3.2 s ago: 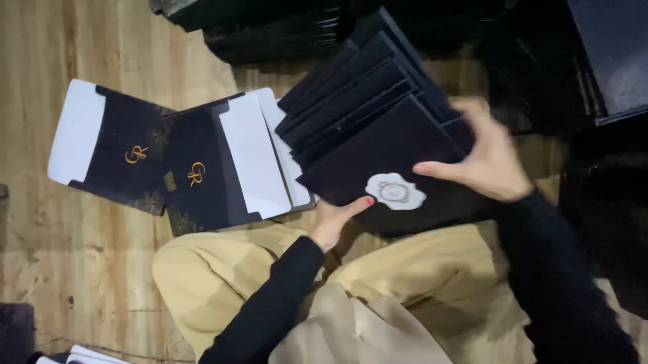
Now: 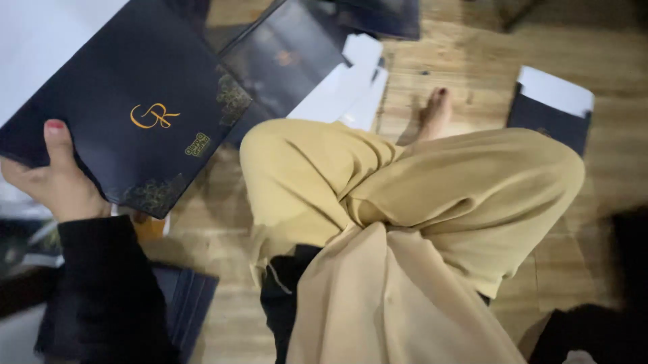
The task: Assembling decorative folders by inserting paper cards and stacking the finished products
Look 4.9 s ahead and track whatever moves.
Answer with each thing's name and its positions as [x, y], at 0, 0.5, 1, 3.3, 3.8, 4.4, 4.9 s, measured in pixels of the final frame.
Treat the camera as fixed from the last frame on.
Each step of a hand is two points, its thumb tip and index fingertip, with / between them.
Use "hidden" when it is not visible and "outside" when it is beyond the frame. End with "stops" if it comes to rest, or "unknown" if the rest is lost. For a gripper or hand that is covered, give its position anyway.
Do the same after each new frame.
stack of dark cards with white seals: hidden hidden [450, 43] [289, 55] stops
stack of GR envelopes with white flaps: [101, 91] [22, 156] outside hidden hidden [180, 205] [179, 218]
navy GR envelope with white flap: [550, 109] [550, 109] [550, 109] outside outside stops

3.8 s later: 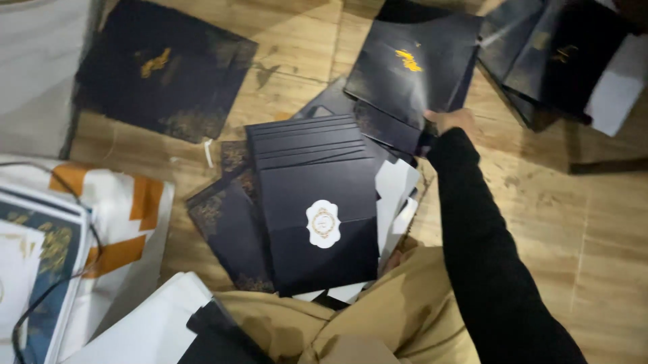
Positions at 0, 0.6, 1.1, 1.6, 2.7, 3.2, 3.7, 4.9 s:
stack of dark cards with white seals: [312, 205] [312, 205] [312, 205] [317, 212] [248, 333] stops
dark folders with gold script: [413, 71] [307, 30] [206, 154] [206, 154] [206, 154] [206, 154] hidden hidden
dark card with white seal: hidden hidden hidden [334, 226] [327, 237] [302, 268] [311, 339] [291, 353]
right hand: [427, 115]/[451, 117] outside [378, 198]/[396, 184] [366, 211]/[391, 196] [360, 222]/[377, 213] [338, 248]/[345, 206] [342, 306]/[336, 264] [325, 325]/[320, 279]

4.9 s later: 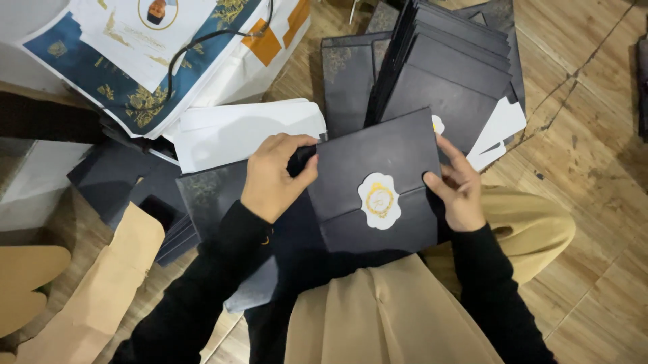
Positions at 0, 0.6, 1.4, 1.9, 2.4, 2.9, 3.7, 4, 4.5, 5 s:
dark card with white seal: [377, 187] [409, 169] [399, 165] [397, 172] [371, 178] [368, 163] [371, 161] [369, 161] [374, 161] [379, 165]
navy GR envelope with white flap: [253, 227] [263, 201] [269, 196] [281, 206] [288, 218] [300, 210] [304, 208] [303, 205] [309, 203] [296, 203]
left hand: [315, 159]/[309, 138] [204, 194]/[217, 182] [246, 209]/[236, 205] [268, 220]/[253, 202] [321, 186]/[345, 168] [331, 172]/[338, 155] [336, 166]/[334, 152] [336, 165]/[331, 160] [341, 159]/[344, 155] [255, 217]/[259, 227]
right hand: [423, 173]/[439, 135] [460, 153]/[483, 116] [449, 149]/[469, 116] [446, 157]/[463, 130] [409, 163]/[414, 139] [404, 144]/[406, 128] [406, 138]/[408, 128] [404, 140]/[406, 131] [412, 135]/[413, 127] [423, 150]/[422, 143]

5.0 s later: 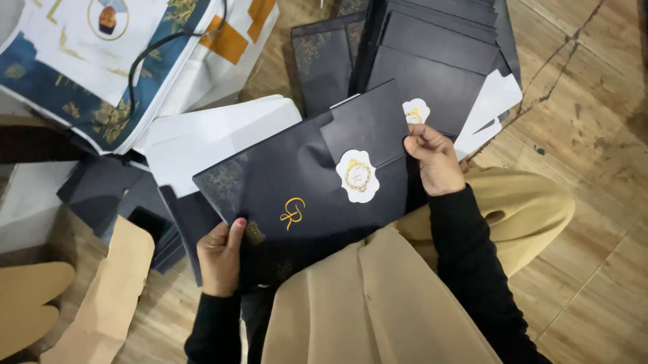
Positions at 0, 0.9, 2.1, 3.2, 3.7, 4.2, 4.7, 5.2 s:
dark card with white seal: [362, 157] [349, 166] hidden [294, 164] [279, 191] [230, 182] hidden hidden
navy GR envelope with white flap: [283, 202] [269, 226] [344, 194] [288, 181] [280, 200] [237, 197] [287, 153] [402, 135]
left hand: [238, 222]/[245, 232] [299, 194]/[296, 187] [303, 208]/[292, 171] [262, 200]/[249, 187] [244, 217]/[221, 192] [163, 202]/[143, 182] [216, 109]/[234, 85] [375, 139]/[397, 99]
right hand: [407, 138]/[406, 130] [388, 143]/[390, 138] [433, 160]/[437, 148] [358, 164]/[387, 113] [355, 179]/[360, 148] [338, 198]/[326, 182] [336, 216]/[324, 199] [408, 132]/[411, 117]

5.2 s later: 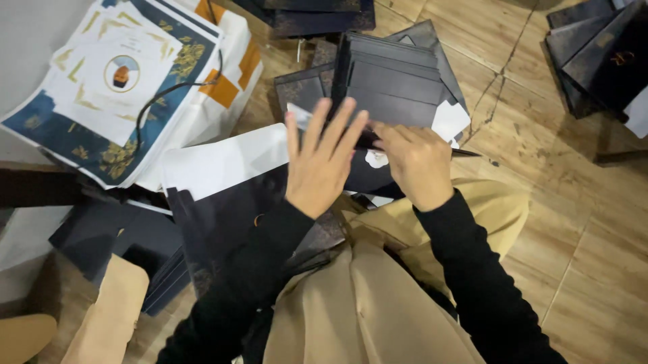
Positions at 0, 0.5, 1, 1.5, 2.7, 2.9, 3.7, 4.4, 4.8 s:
navy GR envelope with white flap: [370, 140] [367, 140] [409, 138] [411, 119] [418, 113] [422, 114] [413, 114] [405, 112] [403, 96]
left hand: [348, 144]/[361, 110] [354, 156]/[362, 130] [380, 140]/[390, 131] [389, 118]/[403, 96] [408, 122]/[429, 91] [402, 118]/[425, 88] [391, 117]/[413, 88] [419, 126]/[446, 92] [319, 140]/[247, 97]
right hand: [374, 138]/[375, 125] [383, 148]/[383, 138] [425, 146]/[431, 138] [430, 129]/[437, 101] [427, 115]/[424, 94] [442, 119]/[447, 94] [462, 125]/[495, 99] [426, 117]/[436, 97] [480, 119]/[489, 103]

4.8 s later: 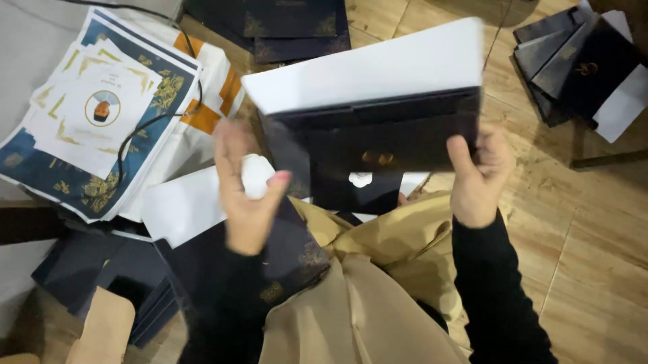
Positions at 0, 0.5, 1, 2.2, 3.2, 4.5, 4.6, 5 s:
dark card with white seal: [375, 109] [283, 219] hidden hidden hidden hidden hidden hidden
navy GR envelope with white flap: [375, 121] [285, 237] [275, 249] [289, 260] [544, 174] [537, 176] [554, 176] [548, 179]
left hand: [292, 171]/[219, 134] [232, 230]/[228, 217] [228, 235]/[225, 222] [279, 253]/[254, 259] [506, 160]/[512, 152] [491, 159]/[498, 168] [495, 160]/[497, 169] [483, 162]/[498, 170]
right hand: [448, 141]/[455, 126] [340, 190]/[341, 169] [323, 204]/[325, 198] [317, 227]/[314, 221] [520, 168]/[529, 162] [521, 178]/[575, 147] [497, 170]/[545, 137] [558, 194]/[617, 172]

